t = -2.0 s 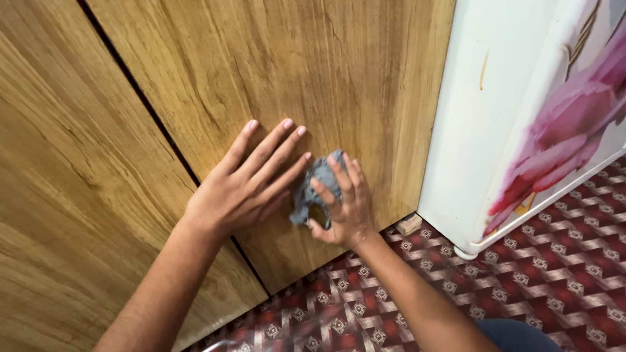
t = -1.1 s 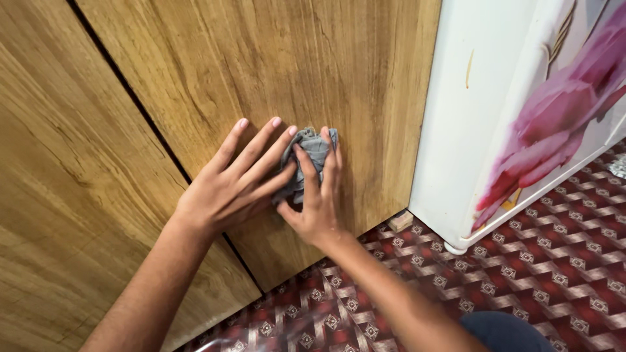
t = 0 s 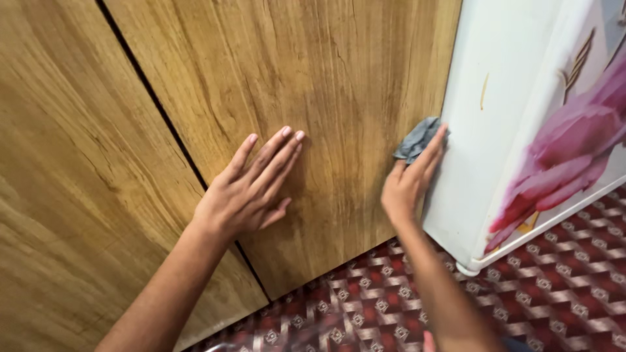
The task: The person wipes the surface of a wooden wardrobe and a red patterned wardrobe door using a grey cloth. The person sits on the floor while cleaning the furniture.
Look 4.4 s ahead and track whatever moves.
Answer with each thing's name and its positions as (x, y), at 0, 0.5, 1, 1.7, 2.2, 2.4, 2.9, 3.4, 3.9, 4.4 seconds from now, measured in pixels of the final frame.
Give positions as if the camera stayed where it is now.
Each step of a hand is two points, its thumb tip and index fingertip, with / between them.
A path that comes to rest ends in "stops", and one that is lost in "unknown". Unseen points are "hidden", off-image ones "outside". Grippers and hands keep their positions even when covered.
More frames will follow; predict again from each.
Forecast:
grey cloth: (420, 140) (359, 149) (359, 151) (399, 152) (346, 146) (417, 160) (260, 207) (391, 142) outside outside
left hand: (296, 203)/(301, 142) (269, 150)/(267, 74) (266, 153)/(262, 77) (261, 153)/(257, 76) (261, 152)/(258, 76) (261, 152)/(257, 79) (267, 153)/(263, 79) (265, 152)/(260, 78) (263, 157)/(256, 82) (263, 158)/(258, 93)
right hand: (407, 154)/(446, 124) (355, 167)/(372, 130) (345, 174)/(365, 135) (387, 163)/(422, 131) (351, 175)/(344, 144) (408, 166)/(440, 140) (275, 215)/(245, 202) (372, 165)/(403, 136) outside outside

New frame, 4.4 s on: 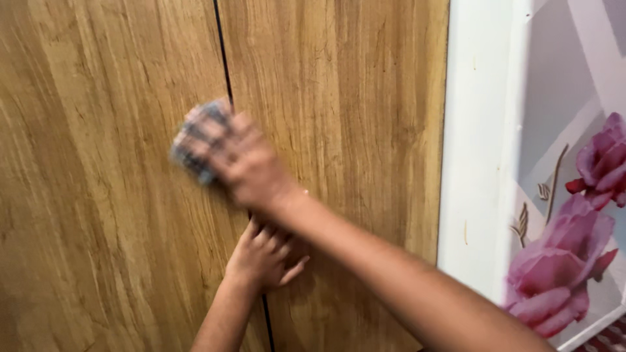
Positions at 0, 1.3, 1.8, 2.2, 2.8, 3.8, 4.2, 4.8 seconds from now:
grey cloth: (201, 140) (163, 206) (79, 162) (42, 196) outside outside outside outside
left hand: (307, 265)/(308, 218) (17, 253)/outside (23, 258)/outside (31, 277)/outside (106, 351)/(98, 284) (147, 350)/(100, 297) outside outside
right hand: (193, 162)/(174, 130) (193, 207)/(146, 223) (106, 164)/(51, 165) (71, 191)/(7, 199) outside outside outside outside

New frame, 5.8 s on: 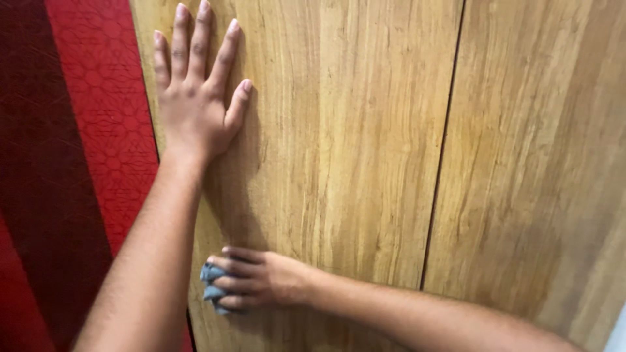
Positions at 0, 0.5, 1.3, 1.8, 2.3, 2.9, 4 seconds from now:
grey cloth: (216, 286) (210, 285) (244, 277) (225, 237) (246, 253) (312, 267) (360, 237)
left hand: (251, 80)/(234, 25) (253, 85)/(235, 31) (270, 116)/(242, 47) (260, 118)/(247, 60) (271, 128)/(255, 68) (270, 125)/(257, 70) (271, 143)/(259, 85)
right hand: (231, 300)/(211, 293) (234, 294)/(213, 292) (259, 293)/(242, 287) (244, 259)/(219, 249) (260, 270)/(245, 263) (316, 267)/(298, 262) (364, 246)/(348, 240)

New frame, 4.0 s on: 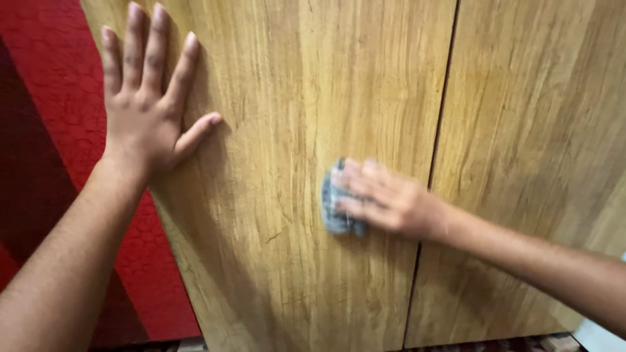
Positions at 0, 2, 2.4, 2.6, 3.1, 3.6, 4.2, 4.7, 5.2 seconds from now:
grey cloth: (340, 199) outside (198, 285) (181, 272) outside (259, 252) (320, 346) (322, 163) (353, 172)
right hand: (346, 208)/(329, 205) outside (221, 296)/(194, 290) (206, 282)/(180, 276) outside (267, 268)/(254, 262) outside (324, 183)/(316, 168) (354, 184)/(348, 174)

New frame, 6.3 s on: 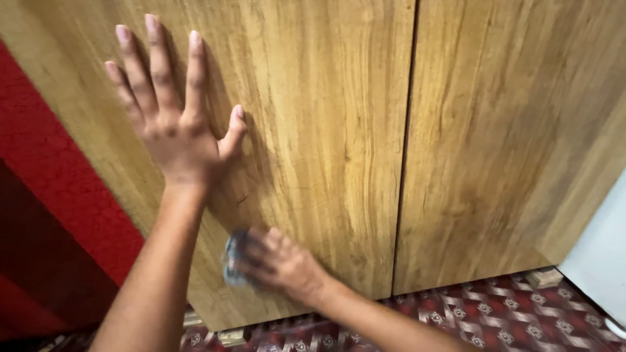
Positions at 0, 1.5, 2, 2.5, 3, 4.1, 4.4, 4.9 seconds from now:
grey cloth: (242, 258) (323, 197) (343, 238) (364, 252) (354, 224) (285, 179) (279, 201) (277, 202)
left hand: (240, 98)/(197, 35) (238, 102)/(198, 37) (236, 100)/(195, 38) (228, 100)/(186, 37) (225, 97)/(183, 34) (223, 100)/(179, 37) (220, 102)/(174, 37) (220, 103)/(173, 36)
right hand: (265, 267)/(241, 260) (335, 201)/(314, 200) (353, 224)/(332, 229) (381, 240)/(359, 244) (366, 227)/(349, 223) (298, 206)/(276, 178) (303, 213)/(270, 190) (293, 206)/(264, 189)

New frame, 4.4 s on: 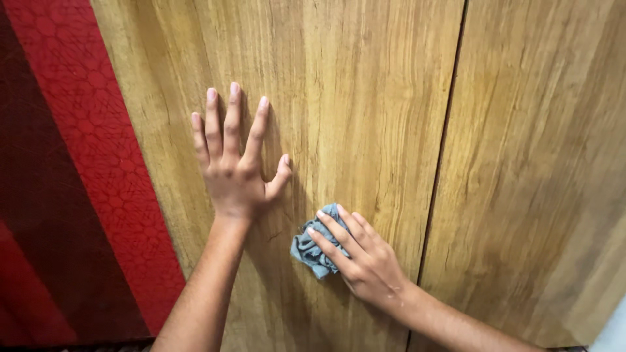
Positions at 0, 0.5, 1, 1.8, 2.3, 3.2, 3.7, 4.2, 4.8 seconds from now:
grey cloth: (319, 242) (317, 242) (313, 232) (284, 254) (344, 277) (350, 261) (386, 256) (371, 351) outside
left hand: (287, 151)/(264, 100) (287, 152)/(263, 100) (287, 154)/(265, 104) (285, 154)/(265, 105) (300, 163)/(267, 104) (322, 198)/(301, 149) (338, 228)/(324, 163) (343, 223)/(326, 166) (332, 224)/(316, 177)
right hand: (339, 256)/(313, 231) (329, 248)/(308, 229) (330, 246)/(309, 223) (297, 261)/(275, 249) (356, 286)/(338, 273) (359, 267)/(344, 257) (397, 269)/(384, 261) outside outside

